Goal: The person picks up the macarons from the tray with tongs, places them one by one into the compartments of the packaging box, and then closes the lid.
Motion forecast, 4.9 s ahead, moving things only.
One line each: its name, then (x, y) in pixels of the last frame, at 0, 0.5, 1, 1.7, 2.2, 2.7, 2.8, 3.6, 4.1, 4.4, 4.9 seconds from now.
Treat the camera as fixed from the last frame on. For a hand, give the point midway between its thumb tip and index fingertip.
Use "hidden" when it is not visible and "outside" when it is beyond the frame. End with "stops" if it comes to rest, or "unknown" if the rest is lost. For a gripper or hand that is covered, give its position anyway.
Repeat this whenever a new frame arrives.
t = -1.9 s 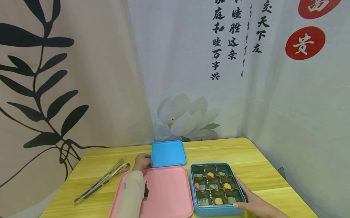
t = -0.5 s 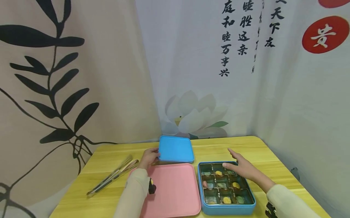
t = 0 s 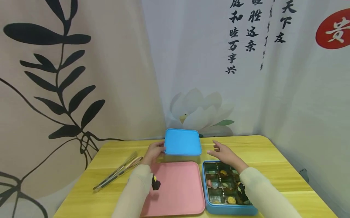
blue square box lid: (183, 142) (187, 138) (194, 138) (195, 143) (197, 143) (199, 143) (199, 142) (200, 141) (200, 139) (201, 139) (202, 141)
left hand: (162, 144) (166, 141) (171, 140) (172, 140) (173, 139) (174, 139) (174, 139) (175, 137) (177, 138) (178, 139) (179, 141)
right hand: (207, 145) (203, 143) (209, 140) (212, 138) (214, 139) (215, 139) (215, 139) (216, 137) stops

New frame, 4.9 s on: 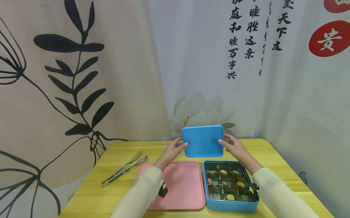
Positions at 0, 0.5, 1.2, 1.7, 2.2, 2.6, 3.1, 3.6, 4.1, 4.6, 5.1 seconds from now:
blue square box lid: (203, 141) (205, 145) (210, 147) (211, 147) (214, 149) (218, 154) (221, 158) (224, 163) (226, 170) (229, 176) (230, 178)
left hand: (181, 140) (185, 143) (188, 146) (189, 146) (192, 148) (195, 154) (197, 160) (200, 166) (203, 174) (206, 180) (206, 184)
right hand: (218, 137) (221, 140) (227, 142) (228, 145) (232, 149) (235, 155) (239, 162) (243, 170) (246, 178) (249, 184) (250, 187)

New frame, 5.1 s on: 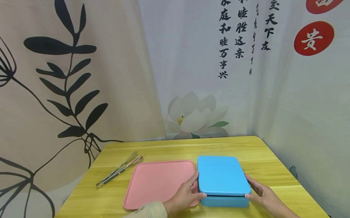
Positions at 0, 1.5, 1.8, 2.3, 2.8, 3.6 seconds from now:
left hand: (200, 181) (200, 184) (200, 184) (197, 167) (197, 166) (199, 173)
right hand: (241, 183) (242, 187) (241, 186) (236, 171) (233, 169) (234, 173)

